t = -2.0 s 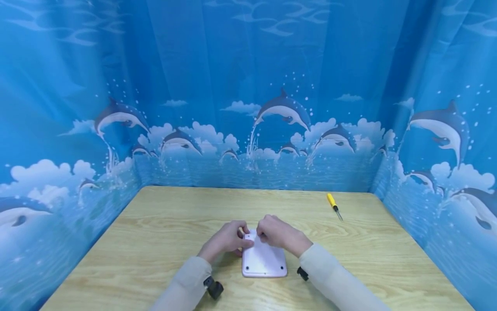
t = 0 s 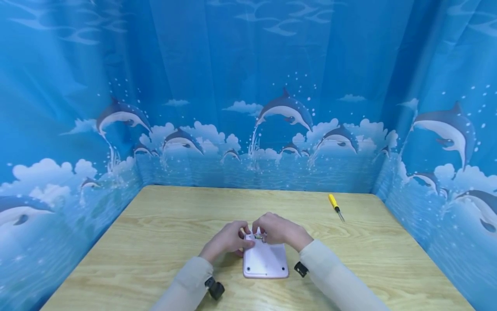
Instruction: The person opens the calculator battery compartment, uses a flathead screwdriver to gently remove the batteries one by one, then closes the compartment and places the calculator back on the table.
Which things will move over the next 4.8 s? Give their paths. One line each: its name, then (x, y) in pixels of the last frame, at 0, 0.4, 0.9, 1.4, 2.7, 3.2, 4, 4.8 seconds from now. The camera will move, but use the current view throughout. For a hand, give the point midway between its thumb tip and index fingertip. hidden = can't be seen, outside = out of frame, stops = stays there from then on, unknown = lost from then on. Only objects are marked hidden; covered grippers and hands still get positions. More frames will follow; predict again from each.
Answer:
small white battery cover: (259, 234) (259, 235) (261, 233) (265, 234) (279, 232) (283, 232) (287, 232) (294, 231)
right hand: (258, 237) (259, 239) (261, 237) (266, 237) (281, 236) (286, 235) (287, 234) (296, 234)

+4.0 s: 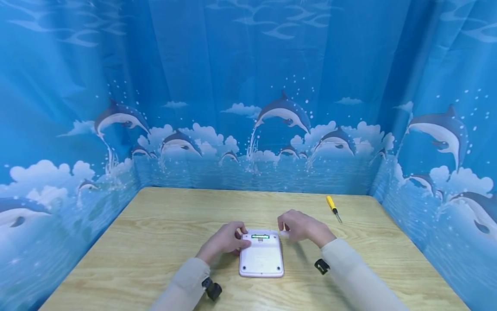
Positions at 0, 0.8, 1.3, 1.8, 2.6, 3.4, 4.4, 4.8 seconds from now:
small white battery cover: (285, 233) (292, 232) (300, 231) (306, 231) (312, 228) (313, 226) stops
right hand: (286, 236) (295, 235) (301, 235) (309, 235) (314, 232) (315, 229) stops

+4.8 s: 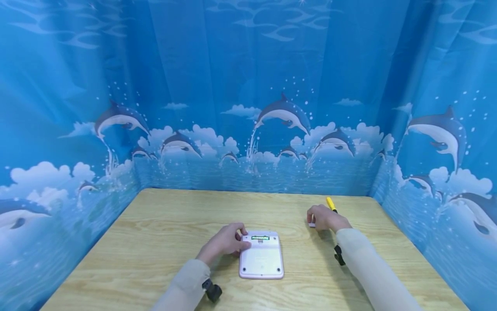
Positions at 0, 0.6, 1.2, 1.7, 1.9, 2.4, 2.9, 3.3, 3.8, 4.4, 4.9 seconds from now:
right hand: (314, 227) (312, 227) (311, 227) (311, 227) (312, 227) (313, 223) (322, 215) (329, 213) (332, 210) (330, 211) (333, 217)

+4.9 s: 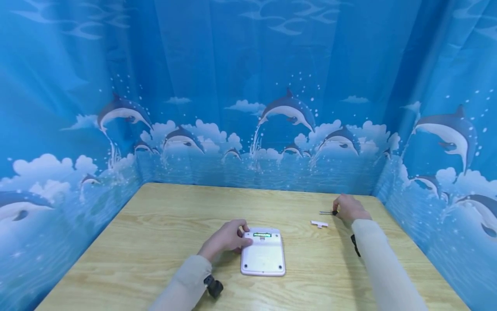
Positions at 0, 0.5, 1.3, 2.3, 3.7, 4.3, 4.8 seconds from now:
yellow-handled screwdriver: (334, 213) (340, 216) (330, 211) (296, 214) (284, 223) (285, 226) (286, 227)
right hand: (336, 216) (342, 219) (331, 214) (294, 216) (282, 226) (284, 230) (285, 231)

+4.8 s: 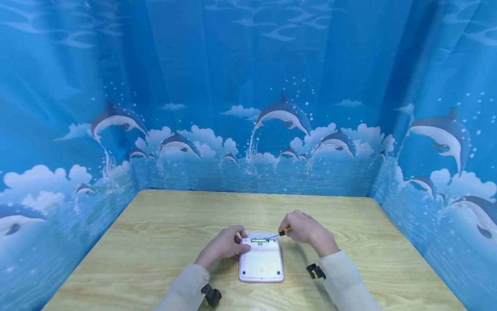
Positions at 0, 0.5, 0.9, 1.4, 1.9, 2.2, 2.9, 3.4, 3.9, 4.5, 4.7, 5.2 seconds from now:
right hand: (283, 236) (284, 236) (285, 236) (285, 237) (285, 235) (285, 232) (278, 228) (277, 228) (286, 234) (285, 235) (284, 233) (280, 230)

